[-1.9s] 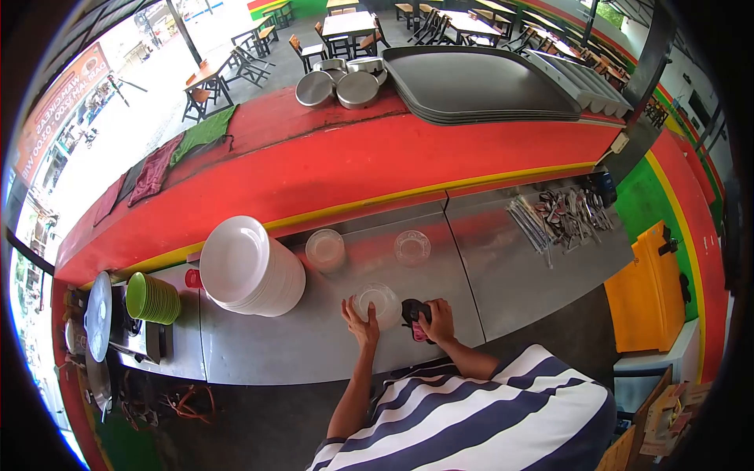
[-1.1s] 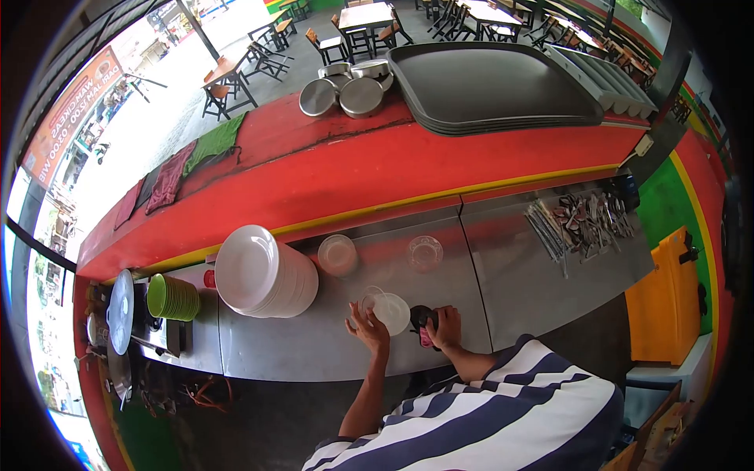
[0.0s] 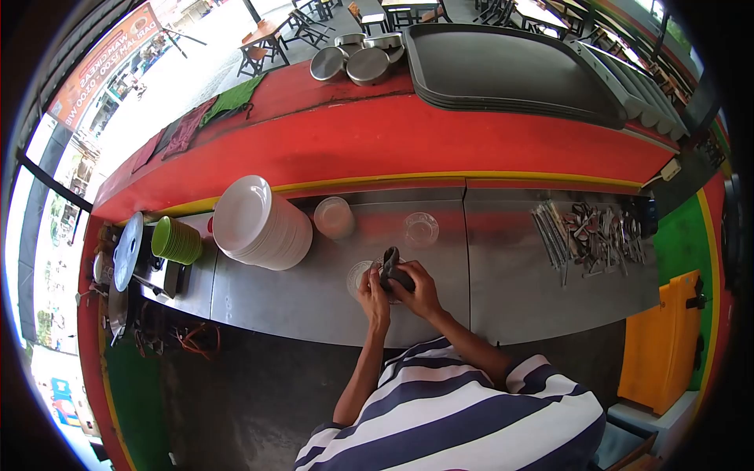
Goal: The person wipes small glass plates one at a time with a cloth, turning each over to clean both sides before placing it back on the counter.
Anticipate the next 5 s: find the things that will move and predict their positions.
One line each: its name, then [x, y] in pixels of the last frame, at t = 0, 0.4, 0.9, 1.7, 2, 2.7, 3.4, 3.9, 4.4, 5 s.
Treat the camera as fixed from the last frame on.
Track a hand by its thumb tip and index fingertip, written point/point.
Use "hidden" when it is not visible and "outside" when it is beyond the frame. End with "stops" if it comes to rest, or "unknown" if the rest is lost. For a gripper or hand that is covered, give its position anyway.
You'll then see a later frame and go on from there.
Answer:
dark grey and maroon cloth: [395, 272] [391, 282] [399, 303] [408, 297] [406, 300] [400, 294] [398, 294] [398, 289] [391, 293] [393, 292]
small clear glass plate: [386, 280] [384, 288] [394, 309] [400, 301] [399, 305] [395, 298] [395, 299] [392, 298] stops
left hand: [373, 269]/[379, 264] [370, 283]/[385, 280] [380, 296]/[399, 285] [386, 291]/[407, 277] [384, 296]/[404, 280] [381, 288]/[403, 279] [377, 287]/[402, 277] [375, 291]/[400, 280] stops
right hand: [393, 282]/[398, 267] [391, 292]/[395, 280] [395, 303]/[397, 294] [406, 295]/[409, 282] [403, 298]/[404, 286] [399, 310]/[398, 286] [397, 307]/[397, 290] [393, 301]/[397, 283] stops

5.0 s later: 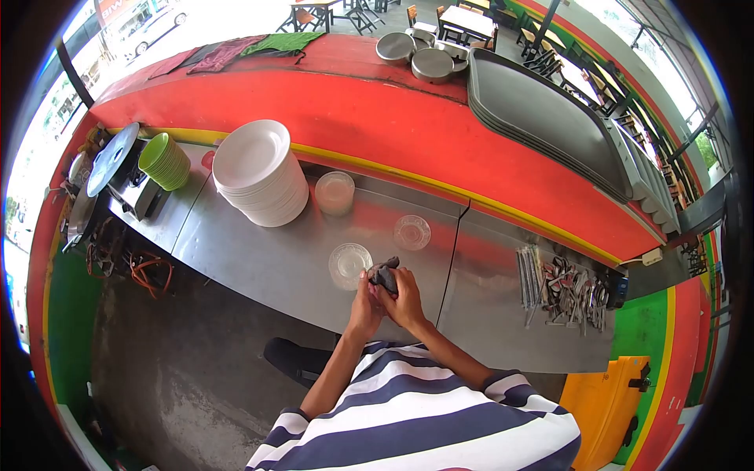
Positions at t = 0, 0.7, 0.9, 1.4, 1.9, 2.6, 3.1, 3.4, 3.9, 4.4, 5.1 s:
dark grey and maroon cloth: [384, 278] [375, 294] [379, 278] [361, 285] [345, 297] [360, 298] [377, 281] [363, 285] [355, 266] [358, 254] [376, 273]
small clear glass plate: [377, 284] [374, 286] [373, 289] [355, 293] [338, 287] [353, 292] [365, 286] [367, 273] [349, 263] [346, 258] [342, 249]
left hand: [362, 272]/[388, 269] [354, 276]/[377, 270] [359, 278]/[385, 275] [336, 282]/[359, 276] [323, 274]/[349, 268] [338, 278]/[362, 273] [348, 270]/[374, 269] [350, 256]/[377, 258] [334, 240]/[363, 246] [333, 236]/[359, 242] [322, 223]/[351, 227]
right hand: [378, 288]/[386, 271] [367, 306]/[372, 292] [372, 288]/[378, 273] [353, 298]/[361, 277] [344, 323]/[342, 292] [356, 319]/[363, 287] [375, 299]/[385, 273] [361, 306]/[368, 280] [354, 289]/[360, 260] [355, 274]/[360, 246] [377, 275]/[385, 263]

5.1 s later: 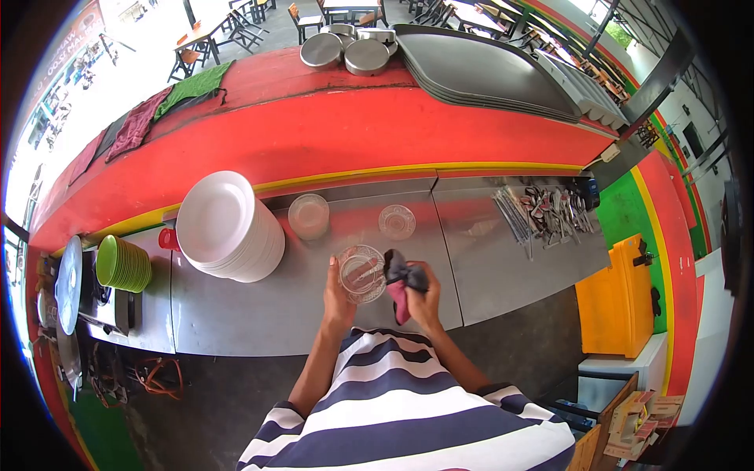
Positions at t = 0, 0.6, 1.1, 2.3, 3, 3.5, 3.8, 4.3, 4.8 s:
dark grey and maroon cloth: [402, 280] [423, 286] [441, 279] [451, 271] [430, 278] [404, 258] [403, 259] [404, 261] [401, 255]
small clear glass plate: [360, 274] [402, 310] [431, 302] [446, 292] [430, 255] [408, 232] [406, 228] [406, 223] [405, 220]
left hand: [331, 260]/[356, 250] [365, 285]/[388, 267] [390, 281]/[395, 288] [403, 270]/[408, 272] [416, 270]/[416, 242] [390, 280]/[377, 253] [383, 291]/[360, 255] stops
right hand: [403, 282]/[405, 268] [437, 285]/[432, 273] [461, 270]/[453, 262] [462, 253]/[456, 246] [433, 252]/[422, 256] [411, 236]/[408, 241] [409, 236]/[408, 244] [411, 239]/[407, 246] [402, 232]/[411, 242]

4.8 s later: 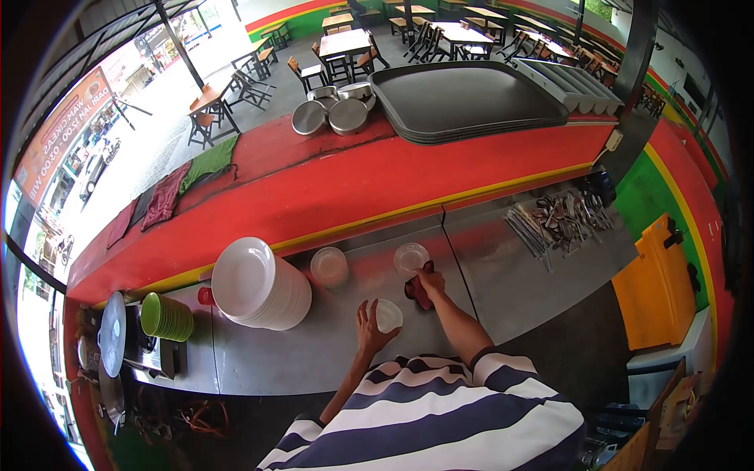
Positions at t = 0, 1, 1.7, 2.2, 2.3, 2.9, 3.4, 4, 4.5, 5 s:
dark grey and maroon cloth: [418, 290] [425, 310] [429, 299] [435, 297] [443, 293] [455, 284] [447, 292] [416, 290] [397, 304] [391, 322]
small clear glass plate: [384, 317] [383, 316] [390, 310] [412, 311] [419, 307] [436, 302] [408, 293] [406, 299] [413, 291] [405, 299]
left hand: [398, 329]/[377, 300] [400, 328]/[372, 300] [385, 308]/[393, 299] [395, 302]/[429, 289] [402, 300]/[435, 285] [447, 300]/[448, 279] [416, 290]/[413, 278] [402, 284]/[401, 282] [371, 282]/[390, 278] [360, 287]/[383, 289]
right hand: [416, 269]/[427, 276] [424, 291]/[426, 297] [437, 291]/[429, 283] [424, 312]/[431, 286] [430, 305]/[438, 279] [442, 296]/[446, 273] [434, 305]/[436, 271] [417, 304]/[415, 270] [407, 333]/[393, 295] [400, 350]/[384, 317]

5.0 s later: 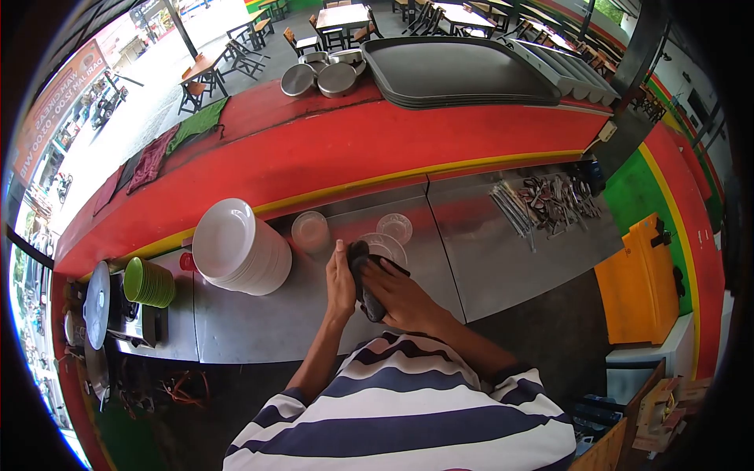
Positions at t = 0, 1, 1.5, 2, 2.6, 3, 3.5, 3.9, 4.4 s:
dark grey and maroon cloth: [366, 280] [406, 326] [430, 294] [437, 282] [442, 264] [429, 249] [434, 246] [430, 259] [429, 259]
small clear glass plate: [382, 258] [386, 336] [403, 312] [418, 307] [417, 256] [400, 226] stops
left hand: [336, 242]/[361, 247] [392, 293]/[409, 301] [392, 297]/[398, 306] [399, 292]/[412, 301] [415, 252]/[420, 254] [415, 242]/[411, 231] [418, 239]/[413, 229] [411, 237]/[407, 227] [413, 246]/[406, 228]
right hand: [374, 311]/[359, 275] [422, 325]/[415, 302] [448, 280]/[437, 273] [447, 277]/[453, 273] [439, 244]/[434, 247] [422, 227]/[416, 239] [432, 228]/[423, 235] [432, 257]/[433, 248] [432, 256]/[434, 247]

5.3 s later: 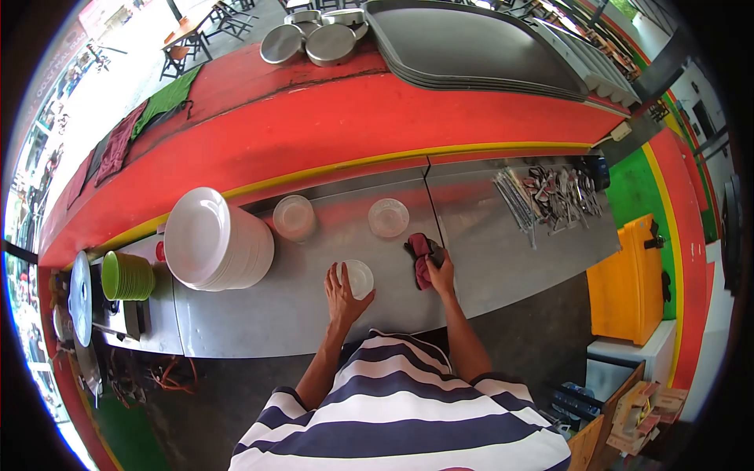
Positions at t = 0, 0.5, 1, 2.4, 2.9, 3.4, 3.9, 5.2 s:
dark grey and maroon cloth: [423, 258] [354, 277] [352, 277] [361, 261] [350, 297] [380, 291] [364, 330] [452, 339]
small clear glass plate: [353, 279] [354, 275] [362, 256] [353, 292] [355, 297] [361, 314] [368, 311] [435, 329]
left hand: [371, 292]/[344, 261] [338, 279]/[364, 256] [327, 260]/[367, 235] [330, 284]/[359, 262] [333, 284]/[364, 274] [332, 302]/[348, 292] [336, 317]/[354, 284] [421, 345]/[425, 308]
right hand: [427, 257]/[436, 246] [358, 288]/[357, 267] [345, 303]/[343, 281] [355, 272]/[362, 250] [343, 317]/[351, 289] [382, 299]/[385, 286] [371, 363]/[361, 338] [467, 367]/[457, 350]

